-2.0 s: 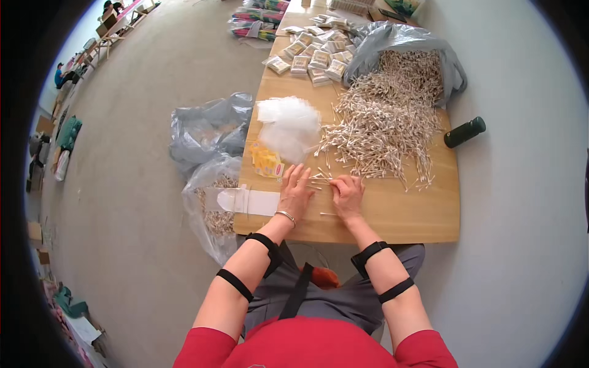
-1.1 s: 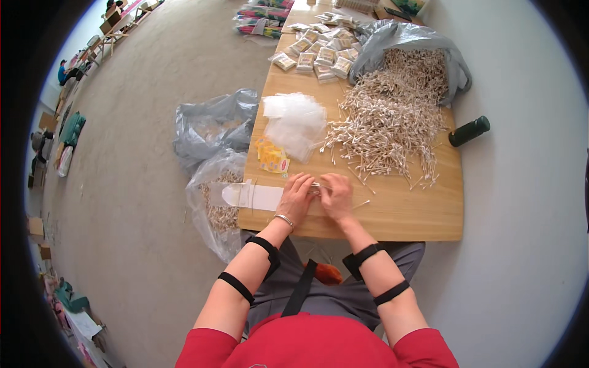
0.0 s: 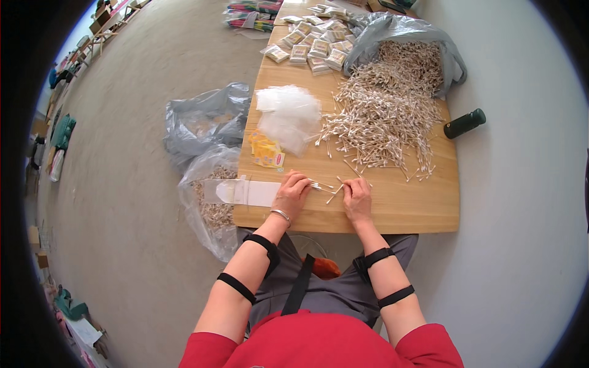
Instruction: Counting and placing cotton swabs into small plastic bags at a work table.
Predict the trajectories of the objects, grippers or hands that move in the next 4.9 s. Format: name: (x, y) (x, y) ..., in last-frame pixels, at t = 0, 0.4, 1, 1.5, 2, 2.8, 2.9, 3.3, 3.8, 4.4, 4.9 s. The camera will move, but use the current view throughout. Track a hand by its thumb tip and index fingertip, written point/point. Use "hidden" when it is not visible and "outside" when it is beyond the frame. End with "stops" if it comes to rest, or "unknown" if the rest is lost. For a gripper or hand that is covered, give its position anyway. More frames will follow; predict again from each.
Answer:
right hand: (344, 187)/(346, 184) (337, 190)/(337, 186) (357, 183)/(358, 183) (354, 180)/(355, 179) (326, 176)/(329, 170) (331, 177)/(329, 174) (329, 179)/(325, 177) (336, 179)/(333, 177) (314, 175)/(310, 172) (321, 176)/(320, 173) (335, 162)/(332, 156)

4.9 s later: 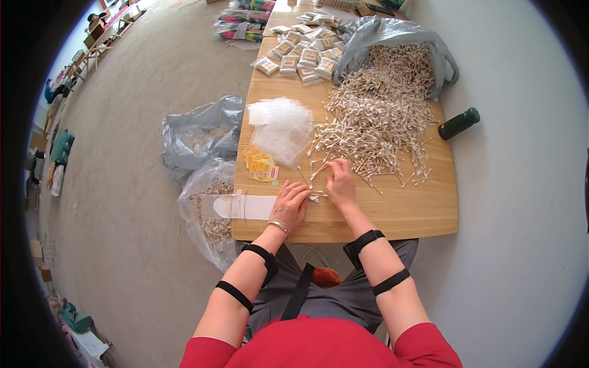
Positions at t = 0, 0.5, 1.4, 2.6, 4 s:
bunch of cotton swabs: (313, 196) (314, 199) (306, 199) (305, 198) (296, 204)
left hand: (306, 199)/(308, 192) (306, 202)/(309, 196) (310, 206)/(306, 185) (322, 226)/(316, 193) (281, 198)/(280, 181)
right hand: (331, 172)/(328, 166) (325, 168)/(327, 167) (318, 194)/(319, 179) (326, 191)/(328, 179) (292, 229)/(303, 195)

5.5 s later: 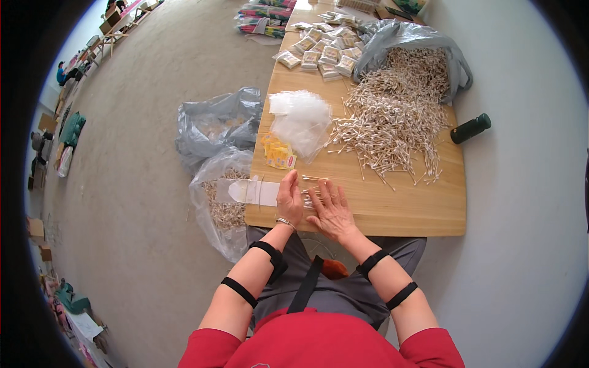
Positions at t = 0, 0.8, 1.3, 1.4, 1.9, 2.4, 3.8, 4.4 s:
right hand: (307, 219)/(313, 188) (311, 207)/(311, 182) (332, 189)/(336, 171) (329, 191)/(332, 172) (331, 190)/(331, 178) (324, 189)/(322, 178) (304, 214)/(313, 186) (324, 194)/(338, 173)

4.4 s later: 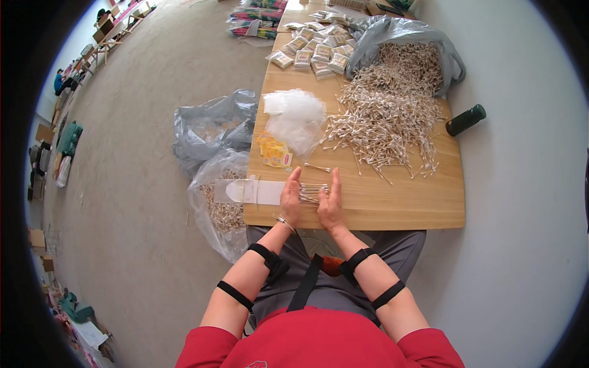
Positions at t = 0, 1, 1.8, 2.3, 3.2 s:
right hand: (321, 191)/(335, 170) (308, 209)/(313, 181) (308, 210)/(309, 182) (316, 193)/(328, 170) (326, 192)/(334, 171)

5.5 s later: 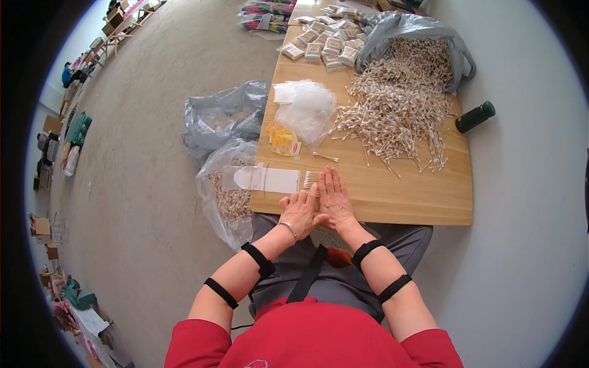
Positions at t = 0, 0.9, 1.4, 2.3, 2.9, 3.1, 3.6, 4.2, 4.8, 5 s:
bunch of cotton swabs: (313, 182) (313, 181) (312, 183) (314, 187) (314, 188) (313, 189) (306, 190) (274, 182) (266, 179) (259, 180)
left hand: (326, 217)/(314, 187) (326, 209)/(315, 181) (322, 200)/(314, 177) (314, 198)/(312, 178) (309, 173)/(309, 166) (305, 170)/(304, 160) (292, 175)/(299, 164) (265, 171)/(271, 161) (252, 190)/(254, 165) (251, 192)/(252, 166)
right hand: (314, 203)/(324, 172) (315, 205)/(324, 172) (313, 204)/(324, 172) (309, 207)/(324, 172) (302, 209)/(324, 176) (303, 208)/(325, 176) (298, 205)/(317, 180) (270, 201)/(284, 174) (258, 194)/(276, 167) (253, 196)/(268, 168)

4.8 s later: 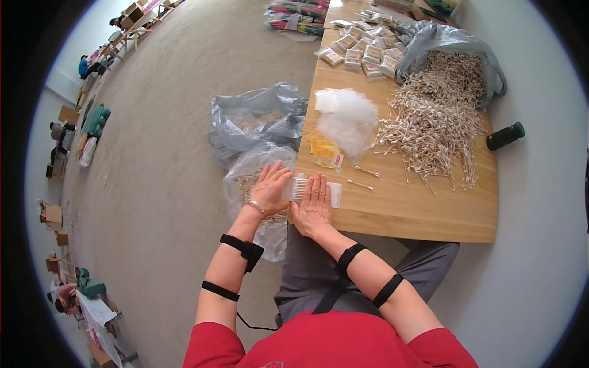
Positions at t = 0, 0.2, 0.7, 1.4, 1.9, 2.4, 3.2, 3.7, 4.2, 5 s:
bunch of cotton swabs: (302, 189) (294, 189) (285, 189) (293, 191) stops
yellow label card: hidden hidden hidden hidden hidden (336, 157) (338, 160) (319, 174) (303, 187) (294, 188)
left hand: (288, 200)/(290, 174) (286, 202)/(289, 175) (279, 185)/(271, 173) (280, 179)/(283, 181) stops

